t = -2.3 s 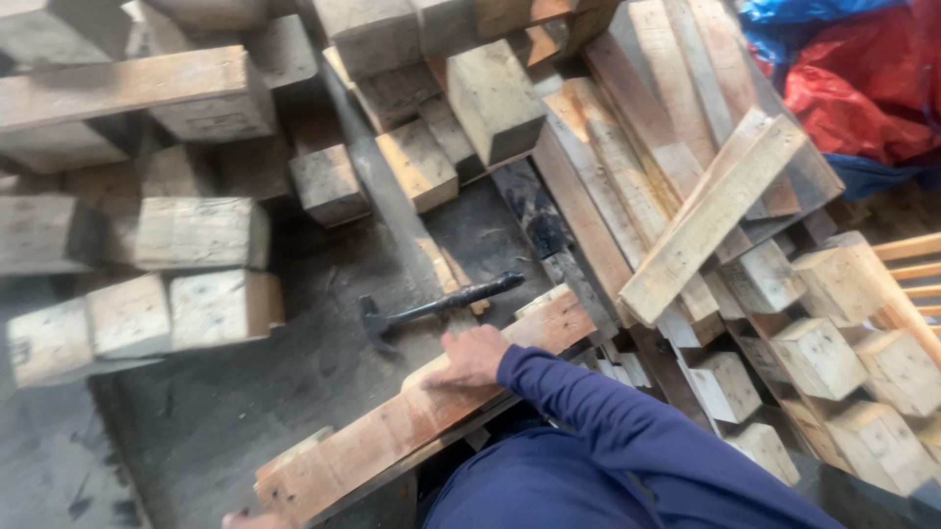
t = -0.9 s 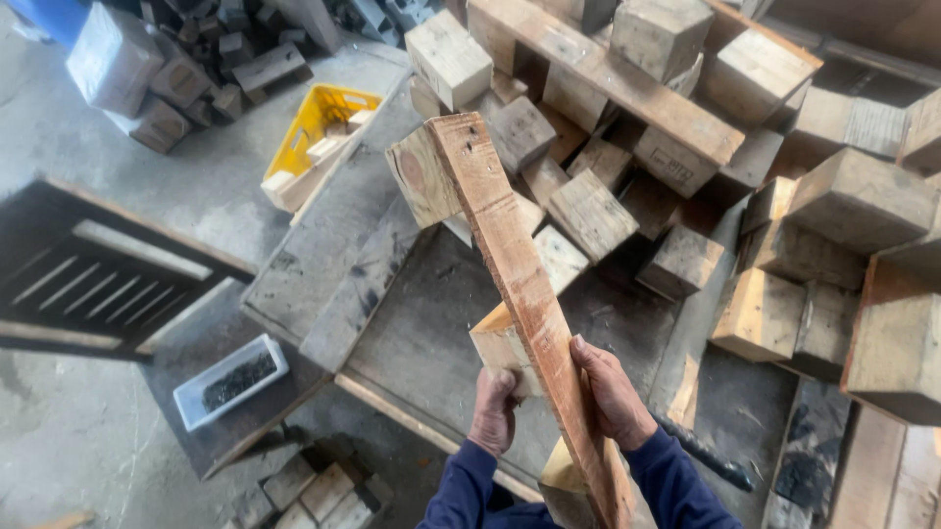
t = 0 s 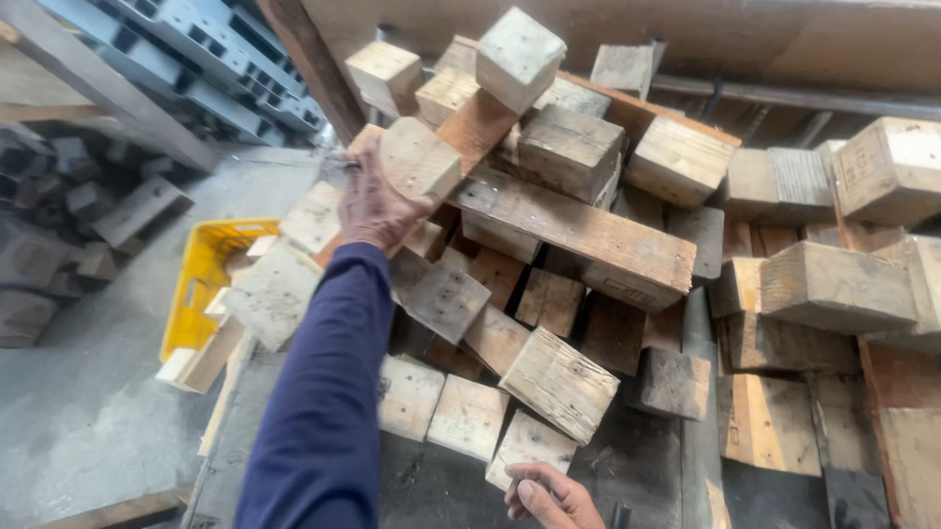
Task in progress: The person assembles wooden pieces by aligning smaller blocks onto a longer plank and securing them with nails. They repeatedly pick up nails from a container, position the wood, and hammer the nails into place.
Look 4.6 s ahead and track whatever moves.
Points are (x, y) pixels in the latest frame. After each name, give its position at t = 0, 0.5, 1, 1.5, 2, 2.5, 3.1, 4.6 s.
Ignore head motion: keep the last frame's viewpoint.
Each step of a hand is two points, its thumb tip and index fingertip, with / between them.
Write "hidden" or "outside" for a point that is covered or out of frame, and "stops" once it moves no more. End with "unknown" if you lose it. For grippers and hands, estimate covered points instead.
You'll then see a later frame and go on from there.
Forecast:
reddish plank with three blocks attached: (404, 184) (301, 328) (301, 328) (301, 328) (301, 328) hidden hidden hidden
pale wooden block with dark stamp: (409, 397) (409, 397) (409, 397) (409, 395) (411, 411) outside outside outside
pale wooden block with orange side: (468, 417) (468, 417) (468, 417) (468, 417) (470, 441) outside outside outside
pale wooden block with nail holes: (531, 450) (531, 450) (531, 450) (531, 450) (534, 467) outside outside outside
left hand: (429, 201)/(374, 128) (393, 196)/(328, 160) outside/(441, 519) (392, 453)/(379, 352) (383, 465)/(391, 384) outside outside outside
right hand: (526, 486)/(508, 476) (566, 475)/(545, 462) outside (541, 526)/(600, 451) (537, 526)/(575, 444) outside outside outside

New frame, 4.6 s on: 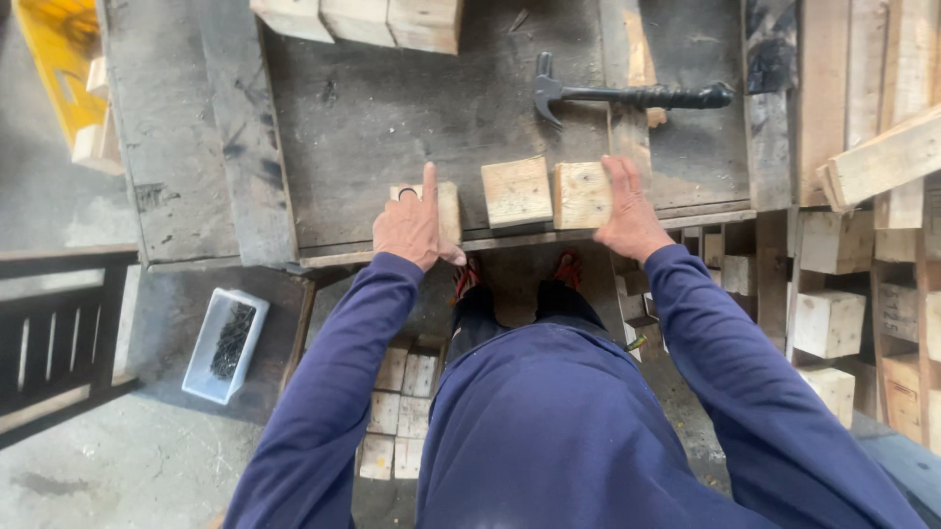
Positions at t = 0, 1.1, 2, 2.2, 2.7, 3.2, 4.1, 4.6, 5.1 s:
pale wooden block with orange side: (516, 193) (607, 192) (610, 175) stops
pale wooden block with nail holes: (582, 195) (721, 179) (753, 167) (753, 167) (753, 167) (753, 167) (753, 167) (753, 167) (765, 174)
long pale wooden plank: (887, 157) (887, 157) (887, 157) (887, 157) outside (864, 140) (606, 184) (595, 200) (603, 199)
left hand: (463, 260)/(425, 162) (581, 234)/(579, 160) (574, 249)/(567, 249) (627, 258)/(627, 260) (793, 217)/(782, 215) (856, 131)/(827, 161) (579, 228)/(579, 145) (594, 254)/(583, 163) (739, 221)/(740, 145)
right hand: (598, 232)/(606, 157) (749, 208)/(755, 140) (743, 201)/(779, 156) (888, 146)/outside (940, 157)/(936, 163) (796, 245)/(792, 228) (830, 177)/(828, 168) (776, 199)/(779, 183) (744, 225)/(780, 143)

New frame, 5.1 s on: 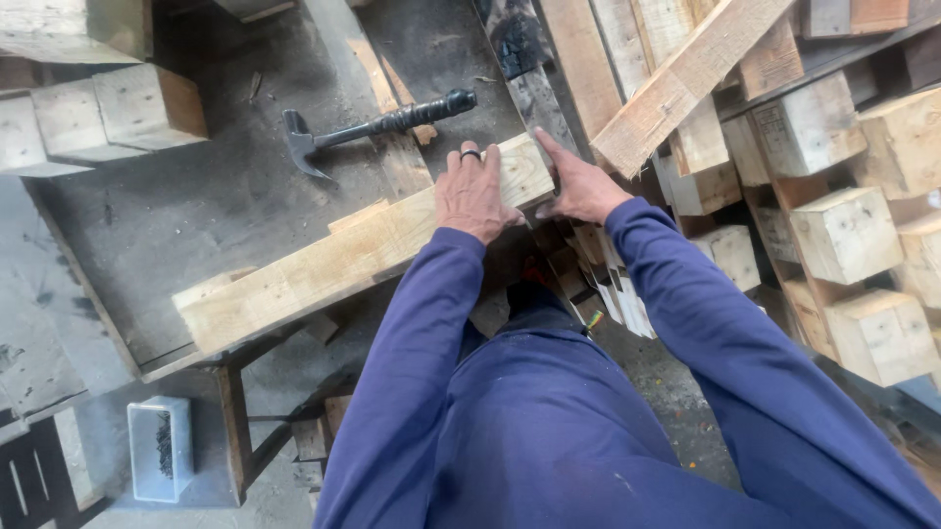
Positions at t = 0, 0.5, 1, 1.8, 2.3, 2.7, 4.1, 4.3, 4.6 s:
pale wooden block with nail holes: (522, 169) (523, 167) (523, 168) (530, 162) (531, 161) (533, 161) (509, 143) stops
black-handled claw hammer: (375, 126) (375, 126) (375, 126) (375, 126) (375, 126) (375, 126) (491, 86) (618, 148) (628, 260)
handful of dark nails: hidden hidden hidden hidden hidden hidden (398, 226) (428, 223) (485, 170)
left hand: (518, 222)/(488, 148) (513, 218)/(493, 154) (513, 216)/(491, 152) (521, 214)/(498, 148) (520, 215)/(500, 145) (524, 213)/(495, 143) (375, 201)/(388, 205) (404, 196)/(419, 206) (508, 167)/(506, 164)
right hand: (539, 218)/(539, 127) (537, 210)/(528, 125) (535, 213)/(526, 124) (539, 210)/(533, 125) (543, 208)/(532, 122) (546, 206)/(533, 119) (523, 151)/(530, 137) (598, 217)/(607, 220) (611, 307)/(612, 312)

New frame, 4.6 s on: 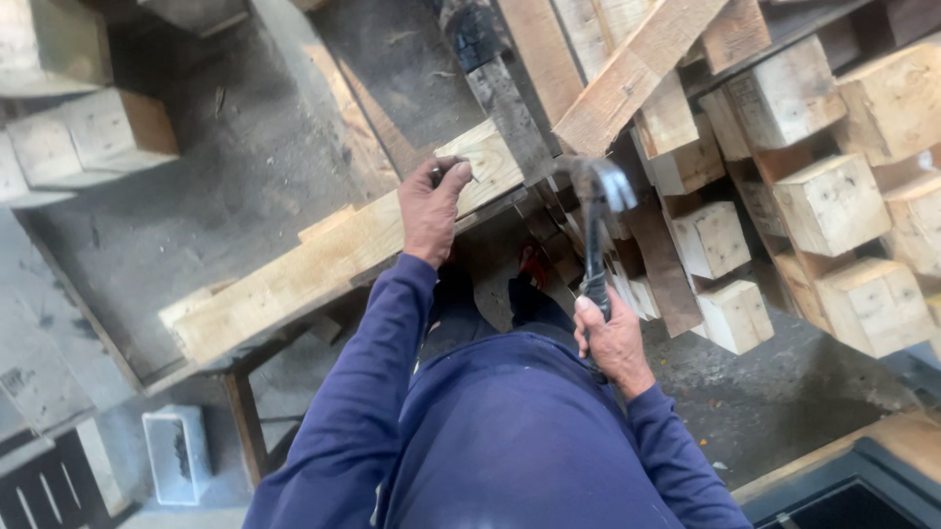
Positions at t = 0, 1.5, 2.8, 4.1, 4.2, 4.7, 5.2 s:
long pale wooden plank: (350, 250) (344, 259) (335, 258) (329, 257) stops
black-handled claw hammer: (594, 250) (684, 414) (543, 241) (538, 244) (537, 245) (530, 226) (644, 295)
handful of dark nails: (443, 170) (444, 149) (440, 147) (443, 168) (441, 166) (452, 170) (395, 159)
left hand: (464, 166)/(464, 163) (445, 142)/(452, 134) (441, 144)/(446, 129) (456, 163)/(453, 154) (453, 162)/(450, 154) (463, 167)/(461, 158) (406, 144)/(392, 121)
right hand: (578, 299)/(582, 303) (643, 388)/(628, 338) (551, 282)/(556, 295) (541, 293)/(544, 307) (536, 296)/(540, 308) (522, 287)/(530, 286) (551, 321)/(542, 283)

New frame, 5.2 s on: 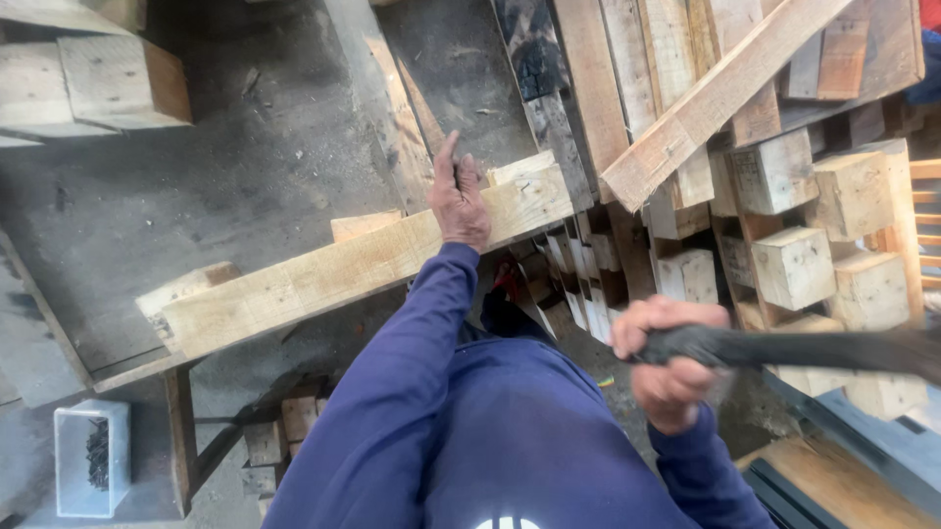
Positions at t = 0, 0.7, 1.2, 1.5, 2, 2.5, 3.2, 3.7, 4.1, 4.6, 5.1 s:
long pale wooden plank: (368, 262) (365, 263) (366, 261) (366, 261) (363, 262) (366, 265) (372, 259) (372, 259) (364, 263) (381, 256) (389, 253)
black-handled claw hammer: (801, 350) (567, 250) (575, 252) (886, 326) (767, 248) (591, 249) (554, 119) (473, 201) stops
left hand: (474, 160)/(461, 135) (463, 163)/(459, 143) (462, 163)/(459, 147) (464, 162)/(462, 146) (463, 164)/(460, 150) (458, 160)/(456, 147) (385, 286)/(395, 287) (220, 355)/(164, 342) (297, 333)/(259, 259) (327, 314)/(300, 246) (206, 327)/(107, 290)
right hand: (657, 356)/(642, 320) (583, 293)/(579, 311) (604, 301)/(593, 301) (907, 332)/(872, 299) (695, 312)/(678, 284) (580, 297)/(579, 305) (569, 163)/(596, 133) (371, 356)/(374, 327) (399, 291)/(432, 232) (396, 284)/(385, 216) (424, 280)/(402, 237)

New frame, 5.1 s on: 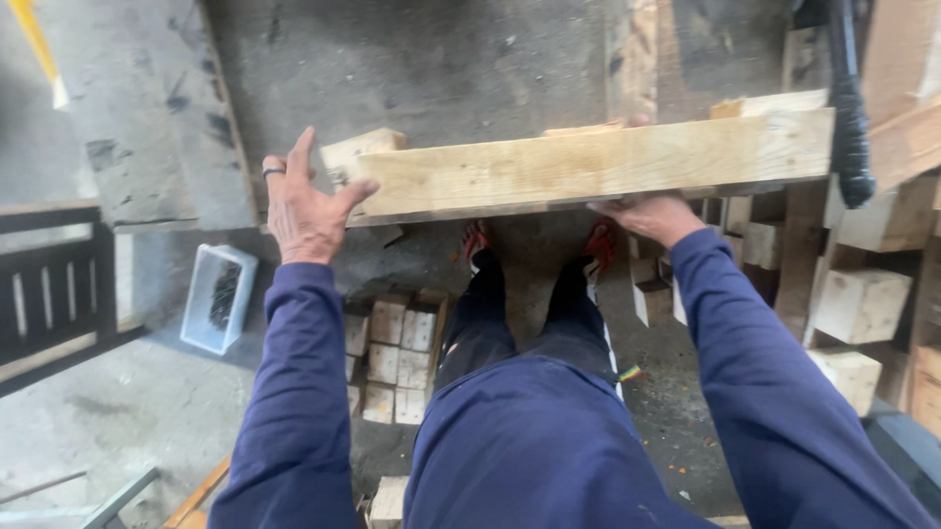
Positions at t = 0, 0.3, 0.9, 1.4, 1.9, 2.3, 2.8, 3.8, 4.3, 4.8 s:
pale wooden block with dark stamp: (357, 157) (357, 157) (399, 154) stops
handful of dark nails: hidden hidden hidden hidden hidden (445, 283) hidden hidden (531, 151) hidden
left hand: (389, 192)/(314, 126) (364, 238)/(294, 141) (402, 227)/(373, 146) (392, 224)/(366, 140) (347, 246)/(344, 236) (447, 259)/(460, 246) (575, 180)/(566, 143) (576, 201)/(581, 129) (550, 159)/(543, 133) (505, 190)/(512, 213)
right hand: (594, 212)/(594, 157) (555, 255)/(580, 230) (489, 199)/(477, 213) (487, 202)/(476, 215) (505, 292)/(505, 287) (560, 245)/(557, 237) (590, 225)/(628, 158) (577, 190)/(593, 116) (731, 234)/(731, 212) (625, 236)/(646, 207)

